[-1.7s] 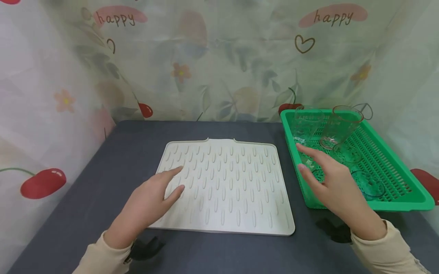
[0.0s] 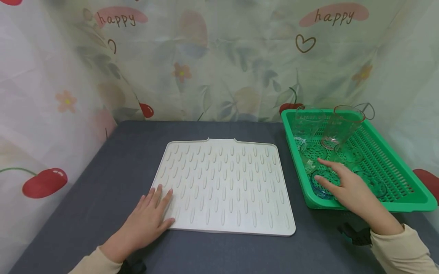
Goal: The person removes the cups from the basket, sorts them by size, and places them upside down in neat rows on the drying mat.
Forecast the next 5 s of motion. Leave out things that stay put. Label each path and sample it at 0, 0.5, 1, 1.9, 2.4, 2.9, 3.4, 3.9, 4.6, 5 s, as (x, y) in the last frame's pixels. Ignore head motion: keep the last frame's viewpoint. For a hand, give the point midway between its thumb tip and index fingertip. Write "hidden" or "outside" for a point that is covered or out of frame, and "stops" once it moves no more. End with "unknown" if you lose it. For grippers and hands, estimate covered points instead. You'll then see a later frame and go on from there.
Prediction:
small blue glass cup: (325, 185) (325, 185) (325, 185) (325, 183) (329, 177) (327, 158) (282, 163) (251, 185) (241, 199) (239, 198)
right hand: (312, 166) (309, 170) (310, 174) (315, 180) (322, 169) (323, 152) (279, 159) (249, 183) (239, 198) (238, 197)

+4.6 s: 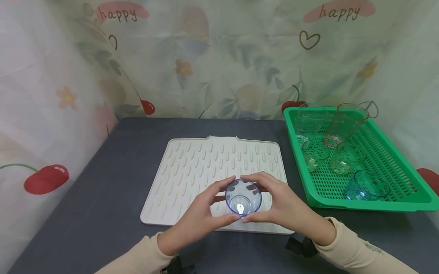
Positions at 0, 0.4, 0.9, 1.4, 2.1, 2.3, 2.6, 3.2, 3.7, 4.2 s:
small blue glass cup: (243, 198) (240, 197) (239, 194) (239, 194) (238, 193) (238, 193) (237, 193) (239, 188) (246, 181) (242, 166)
left hand: (237, 195) (236, 196) (234, 193) (233, 192) (232, 189) (232, 189) (231, 189) (226, 184) (227, 184) (205, 174)
right hand: (241, 196) (240, 195) (240, 193) (239, 195) (237, 197) (237, 198) (237, 199) (248, 192) (255, 177) (253, 159)

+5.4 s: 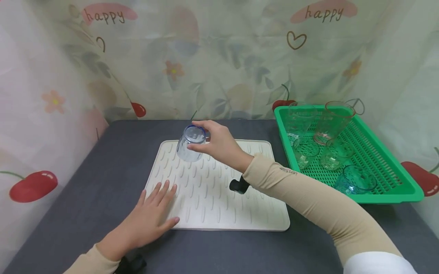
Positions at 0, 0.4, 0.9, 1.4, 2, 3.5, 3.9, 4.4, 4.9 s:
small blue glass cup: (191, 143) (189, 146) (187, 148) (185, 151) stops
right hand: (192, 135) (187, 138) (186, 140) (183, 142) (180, 142) (181, 143) (183, 134) (207, 119) (256, 114)

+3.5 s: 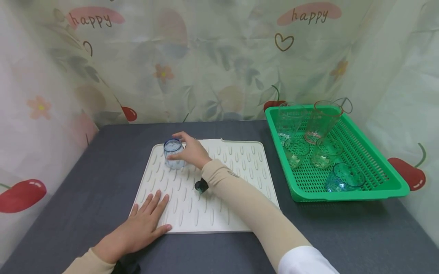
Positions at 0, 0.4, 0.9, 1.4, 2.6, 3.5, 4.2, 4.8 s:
small blue glass cup: (344, 179) (344, 179) (344, 179) (344, 179) (344, 179) (344, 179) (342, 177) (332, 154)
right hand: (172, 146) (175, 137) (198, 121) (246, 116) (343, 151) (332, 169) (332, 170) (326, 147)

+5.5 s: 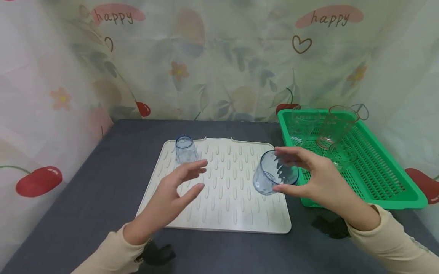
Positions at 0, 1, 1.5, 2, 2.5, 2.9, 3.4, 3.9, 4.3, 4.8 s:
small blue glass cup: (275, 172) (239, 191) (238, 189) (237, 188) (236, 188) (234, 187) (232, 182) (236, 179) (234, 170) (230, 153)
left hand: (206, 173) (234, 187) (232, 186) (231, 186) (230, 186) (228, 185) (219, 182) (220, 183) (213, 177) (183, 172)
right hand: (273, 169) (238, 189) (237, 186) (238, 187) (234, 192) (232, 194) (240, 186) (246, 176) (243, 164) (233, 146)

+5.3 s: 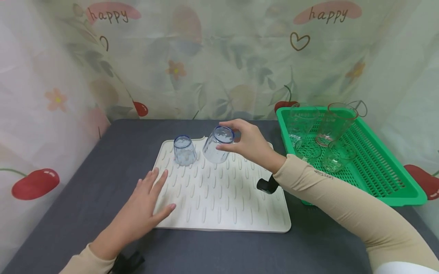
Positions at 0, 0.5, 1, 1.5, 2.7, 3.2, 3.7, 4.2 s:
small blue glass cup: (218, 145) (212, 144) (210, 148) stops
left hand: (174, 186) (179, 199) (180, 203) (180, 204) unknown
right hand: (218, 137) (211, 136) (208, 139) (206, 143) (204, 144) (205, 144) (208, 139) (220, 122)

